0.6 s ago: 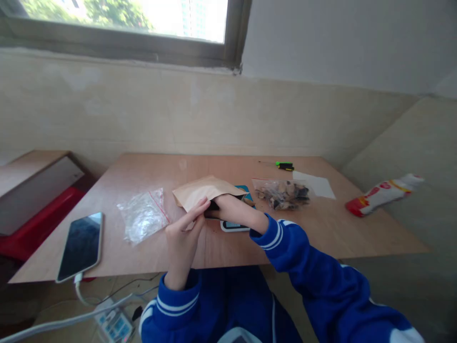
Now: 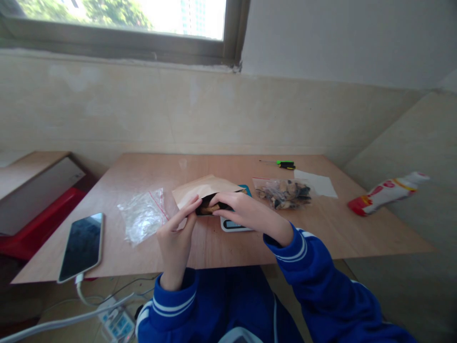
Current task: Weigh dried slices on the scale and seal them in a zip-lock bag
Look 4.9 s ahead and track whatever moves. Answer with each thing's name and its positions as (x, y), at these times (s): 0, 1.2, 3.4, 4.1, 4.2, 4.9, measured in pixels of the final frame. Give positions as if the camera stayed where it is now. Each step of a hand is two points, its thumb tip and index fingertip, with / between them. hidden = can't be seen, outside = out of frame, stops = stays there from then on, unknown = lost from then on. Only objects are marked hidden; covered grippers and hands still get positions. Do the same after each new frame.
left hand: (195, 211)/(200, 201) (189, 208)/(192, 199) (199, 215)/(204, 202) (193, 205)/(195, 195) (190, 203)/(193, 193) (181, 204)/(183, 193)
right hand: (213, 212)/(206, 210) (262, 212)/(255, 208) (189, 189)/(189, 188) (235, 199)/(235, 197) (246, 192)/(245, 189) (229, 184)/(233, 190)

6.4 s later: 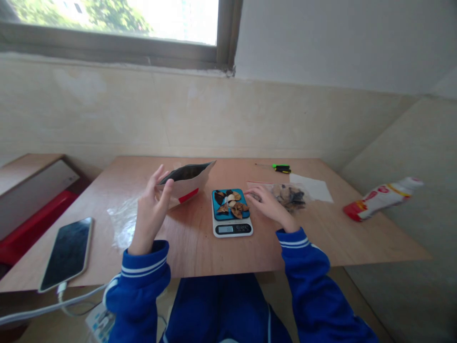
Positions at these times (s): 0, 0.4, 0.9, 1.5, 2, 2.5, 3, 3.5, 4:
brown paper pouch with red label: (186, 184) (182, 177) (182, 174) stops
clear zip-lock bag: (124, 221) (124, 221) (124, 221) (137, 214) (176, 200) (216, 198) (186, 203) (193, 222) (201, 222)
right hand: (248, 195)/(244, 195) (269, 230)/(261, 229) (268, 233)/(260, 230) (265, 233)/(258, 230) (231, 229)/(222, 220) (221, 226)/(218, 223) (204, 230)/(199, 231) (224, 219)/(222, 215) (239, 212)/(237, 203)

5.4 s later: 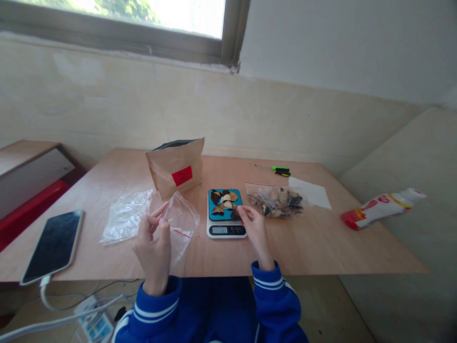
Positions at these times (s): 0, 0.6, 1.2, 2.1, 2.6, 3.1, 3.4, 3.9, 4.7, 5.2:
clear zip-lock bag: (180, 225) (181, 226) (177, 227) (186, 232) (189, 233) (186, 229) (187, 230) stops
large dark dried slice: (237, 212) (242, 210) (240, 210) (239, 212) (235, 200) (182, 245) (185, 244) (184, 245) hidden hidden
handful of dried slices: (225, 204) (225, 204) (225, 204) (225, 204) (225, 204) (225, 204) (224, 204) (225, 202) (203, 205) (191, 226)
left hand: (165, 219)/(163, 231) (164, 221)/(163, 232) (160, 220)/(159, 232) (171, 223)/(169, 236) (177, 222)/(176, 235) (170, 222)/(170, 235) (170, 222)/(171, 234) (171, 222)/(171, 235) (175, 221)/(176, 232) (175, 226)/(177, 234)
right hand: (239, 206)/(237, 207) (239, 209)/(243, 208) (256, 228)/(251, 229) (233, 213)/(234, 203) (231, 208)/(236, 194) (218, 209)/(215, 195) (216, 210)/(229, 196) (221, 210)/(223, 199) (202, 217)/(204, 197) (201, 217)/(194, 213)

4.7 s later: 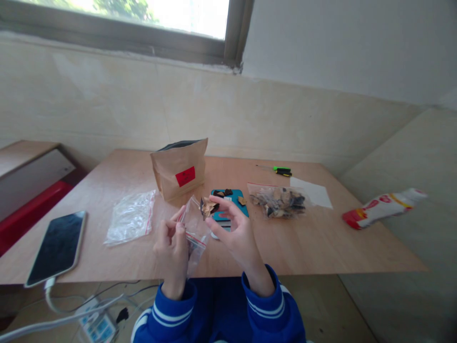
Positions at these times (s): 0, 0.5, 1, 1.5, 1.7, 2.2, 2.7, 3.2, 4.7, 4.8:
clear zip-lock bag: (194, 233) (194, 234) (182, 232) (190, 231) (188, 231) (186, 231) (187, 232) (187, 232) (218, 232) (222, 233)
handful of dried slices: (209, 206) (197, 227) (179, 229) (188, 226) (184, 226) (182, 227) (182, 227) (183, 229) (222, 237) (225, 239)
small tan dried slice: (242, 201) (242, 201) (241, 201) (210, 200) hidden hidden hidden hidden hidden hidden
few dark brown dried slices: (221, 193) (221, 193) (221, 193) (221, 193) (221, 193) (218, 198) (220, 196) (184, 221) hidden hidden
left hand: (180, 222)/(181, 233) (180, 227)/(182, 235) (160, 228)/(164, 237) (175, 223)/(177, 234) (172, 223)/(175, 233) (168, 224)/(172, 235) (168, 223)/(171, 234) (169, 223)/(173, 233) (192, 210)/(213, 218) (193, 215)/(214, 215)
right hand: (207, 218)/(210, 198) (206, 218)/(199, 214) (238, 204)/(238, 194) (218, 201)/(218, 189) (224, 192)/(221, 184) (216, 202)/(214, 196) (218, 201)/(214, 192) (203, 207)/(200, 188) (239, 208)/(240, 215) (247, 206)/(246, 215)

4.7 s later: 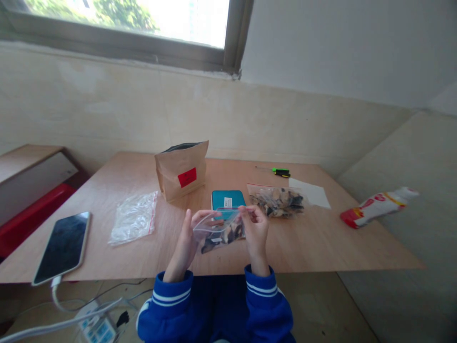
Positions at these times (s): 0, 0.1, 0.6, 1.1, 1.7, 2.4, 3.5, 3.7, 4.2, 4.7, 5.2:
clear zip-lock bag: (220, 230) (223, 231) (222, 217) (228, 223) (235, 232) (230, 229) (229, 236) (230, 235) (226, 230) (226, 235) (225, 234)
handful of dried slices: (224, 234) (226, 236) (225, 225) (230, 231) (236, 241) (231, 238) (230, 241) (231, 240) (227, 235) (226, 239) (225, 240)
left hand: (195, 209)/(215, 216) (196, 213)/(216, 214) (200, 204)/(203, 208) (199, 208)/(201, 210) (207, 213)/(209, 219) (207, 216)/(207, 216) (219, 225)/(219, 223) (226, 227)/(224, 226) (220, 223)/(219, 220) (222, 224)/(220, 223) (217, 224)/(219, 225)
right hand: (240, 206)/(240, 214) (247, 205)/(246, 214) (249, 210)/(244, 204) (253, 215)/(247, 212) (268, 215)/(259, 215) (252, 214)/(246, 214) (237, 225)/(237, 230) (244, 221)/(241, 229) (232, 221)/(231, 218) (235, 220)/(234, 227) (227, 222)/(226, 226)

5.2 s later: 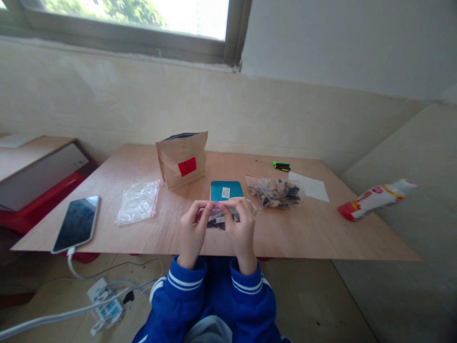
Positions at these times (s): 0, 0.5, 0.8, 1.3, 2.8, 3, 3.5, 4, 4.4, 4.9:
left hand: (211, 205)/(214, 208) (212, 209)/(213, 209) (202, 208)/(204, 209) (209, 209)/(209, 209) (213, 211)/(213, 210) (215, 213)/(216, 212) (215, 212)/(215, 211) (214, 211)/(215, 210) (217, 213)/(218, 212) (213, 212)/(212, 212)
right hand: (220, 204)/(220, 208) (220, 206)/(219, 210) (222, 207)/(220, 215) (219, 211)/(218, 207) (229, 208)/(226, 214) (228, 209)/(225, 213) (224, 209)/(223, 213) (223, 209)/(223, 211) (228, 207)/(225, 215) (223, 208)/(222, 213)

